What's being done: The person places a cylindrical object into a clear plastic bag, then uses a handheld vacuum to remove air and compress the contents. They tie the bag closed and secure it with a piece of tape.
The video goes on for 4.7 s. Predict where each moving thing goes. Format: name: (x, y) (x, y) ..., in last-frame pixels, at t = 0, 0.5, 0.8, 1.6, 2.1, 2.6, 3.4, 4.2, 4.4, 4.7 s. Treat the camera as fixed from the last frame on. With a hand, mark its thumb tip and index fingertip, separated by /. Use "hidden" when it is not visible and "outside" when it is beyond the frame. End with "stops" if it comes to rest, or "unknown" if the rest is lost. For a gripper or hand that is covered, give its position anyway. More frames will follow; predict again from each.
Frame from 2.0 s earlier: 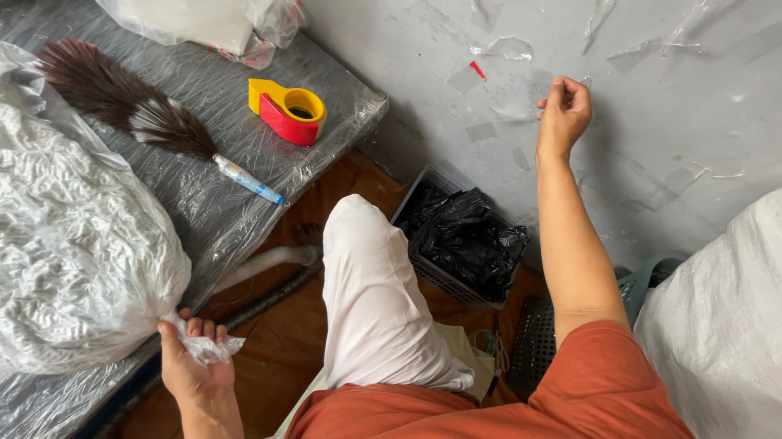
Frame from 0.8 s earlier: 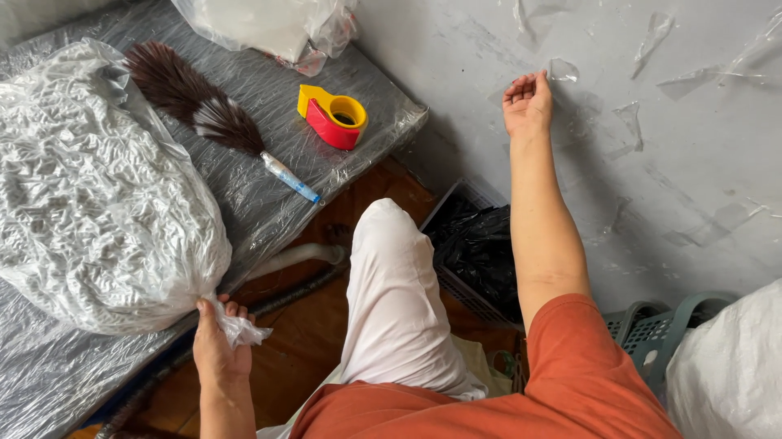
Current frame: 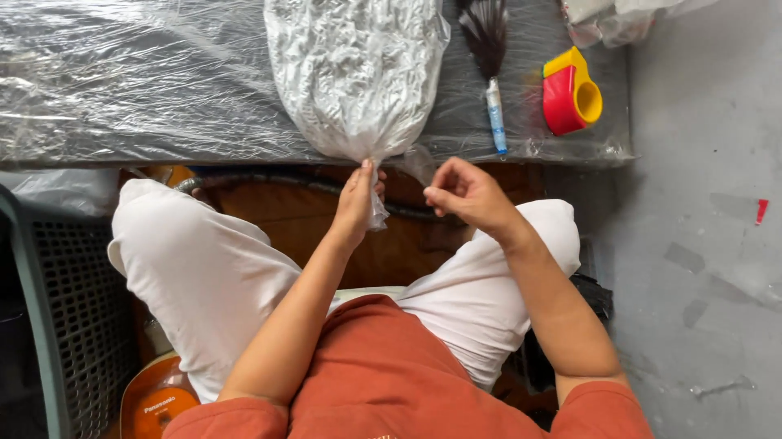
white pillow in clear plastic bag: (357, 67) (359, 72) (360, 75) (362, 95) (350, 98) (353, 100) (360, 92) (365, 111) (373, 113) (375, 114)
strip of clear tape: (417, 165) (390, 182) (391, 183) hidden hidden hidden hidden hidden hidden hidden
left hand: (366, 158)/(383, 177) (376, 163)/(387, 191) (371, 165)/(388, 189) (370, 171)/(390, 197) (355, 176)/(385, 198) (366, 181)/(389, 203) (369, 197)/(392, 202) (394, 196)/(407, 202) (389, 196)/(403, 205) (386, 195)/(400, 205)
right hand: (429, 193)/(435, 187) (403, 179)/(412, 186) (412, 182)/(416, 182) (376, 181)/(374, 190) (361, 186)/(368, 196) (386, 196)/(402, 202) (335, 195)/(341, 196) (412, 189)/(405, 195) (394, 194)/(395, 200) (390, 196)/(397, 202)

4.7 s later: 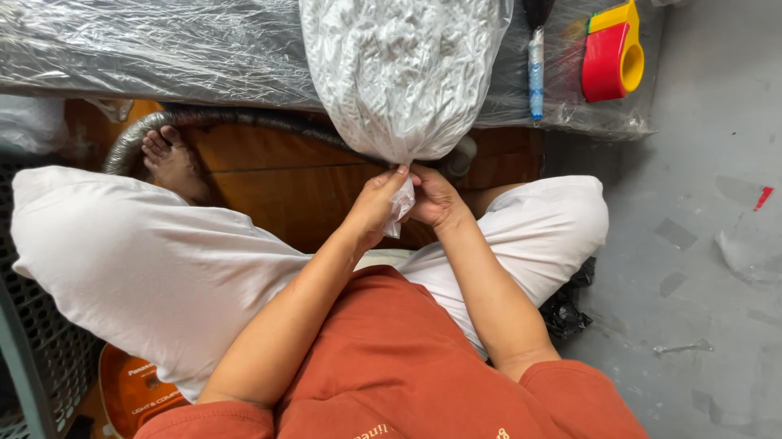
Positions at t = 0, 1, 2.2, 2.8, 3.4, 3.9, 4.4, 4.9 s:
white pillow in clear plastic bag: (403, 67) (403, 60) outside outside outside outside outside outside
left hand: (407, 166)/(419, 178) (410, 168)/(403, 163) (442, 167)/(457, 162) (503, 142)/(536, 118) (460, 69)/(502, 33) (445, 70)/(444, 27) (436, 48)/(414, 11) (450, 61)/outside
right hand: (405, 164)/(412, 171) (410, 158)/(411, 148) (454, 157)/(463, 140) (514, 128)/(533, 118) (459, 119)/(489, 74) (430, 79)/outside outside/(458, 27) outside/(440, 22)

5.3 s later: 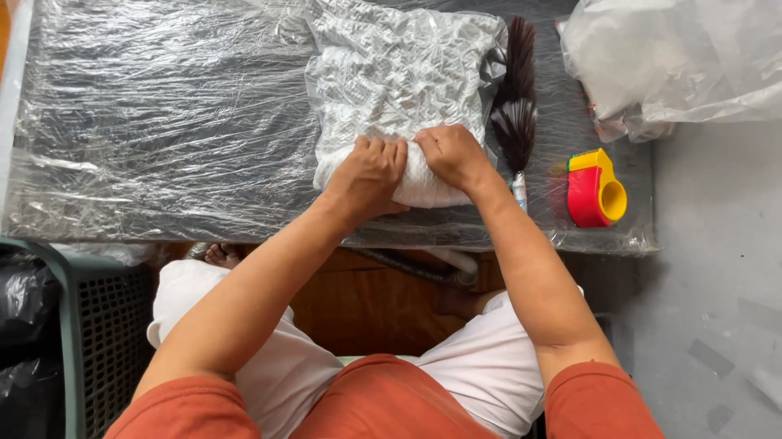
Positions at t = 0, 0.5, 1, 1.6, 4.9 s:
white pillow in clear plastic bag: (401, 104) (404, 125) (403, 138) (404, 119) (404, 92)
left hand: (398, 206)/(400, 137) (402, 211)/(399, 168) (412, 229)/(390, 180) (437, 156)/(402, 115) (401, 7)/(400, 13)
right hand: (418, 136)/(427, 159) (408, 225)/(425, 158) (414, 229)/(427, 160) (417, 166)/(414, 132) (418, 19)/(441, 60)

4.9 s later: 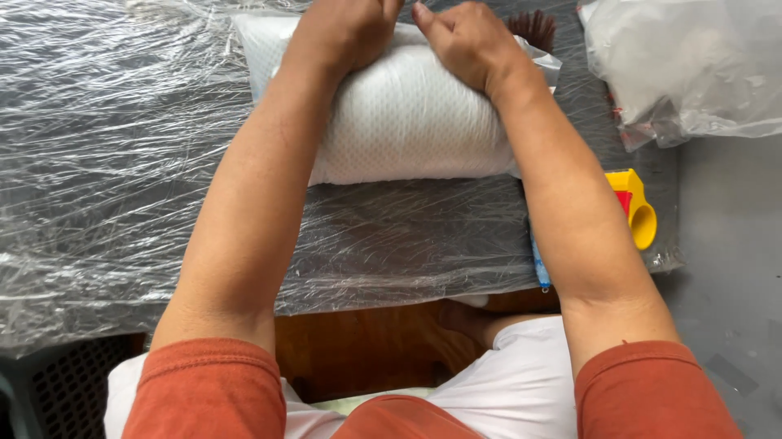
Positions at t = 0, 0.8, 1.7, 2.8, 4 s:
white pillow in clear plastic bag: (403, 104) (436, 173) (434, 186) (424, 181) (382, 191)
red and yellow tape dispenser: (631, 210) (631, 210) (631, 210) (616, 189) (479, 185)
left hand: outside/(394, 1) (421, 237)/(429, 152) (439, 237)/(459, 184) (419, 220)/(456, 184) (419, 210)/(439, 185)
right hand: (419, 11)/(449, 62) (422, 239)/(474, 162) (432, 236)/(470, 183) (607, 203)/(623, 207) (522, 126)/(518, 146)

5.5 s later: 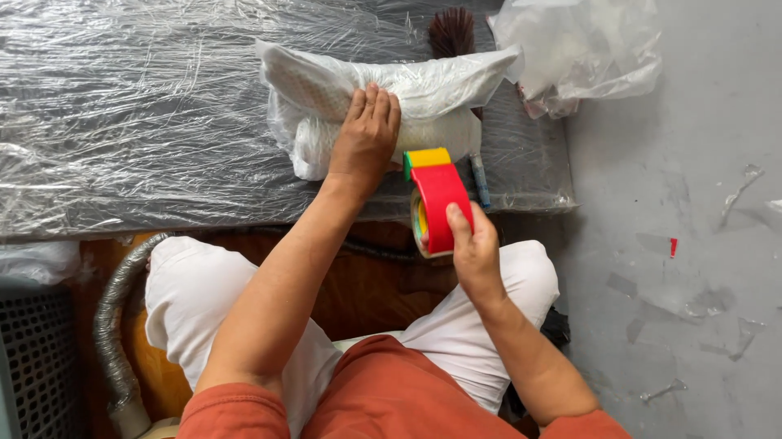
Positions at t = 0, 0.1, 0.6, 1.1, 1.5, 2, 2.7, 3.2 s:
white pillow in clear plastic bag: (385, 112) (386, 111) (386, 116) (393, 121) (392, 129) stops
red and yellow tape dispenser: (437, 202) (437, 216) (423, 223) (420, 228) (421, 229) (525, 189) (536, 162) (550, 163)
left hand: (386, 171)/(392, 92) (395, 160)/(401, 81) (384, 136)/(407, 101) (412, 180)/(412, 116) (410, 176)/(412, 128) (409, 180)/(412, 124) (401, 184)/(414, 127) (406, 187)/(411, 130)
right hand: (454, 202)/(440, 217) (451, 225)/(439, 225) (434, 230)/(424, 230) (429, 236)/(421, 237) (431, 222)/(418, 231) (529, 196)/(524, 197) (542, 144)/(559, 145) (391, 64)/(391, 70)

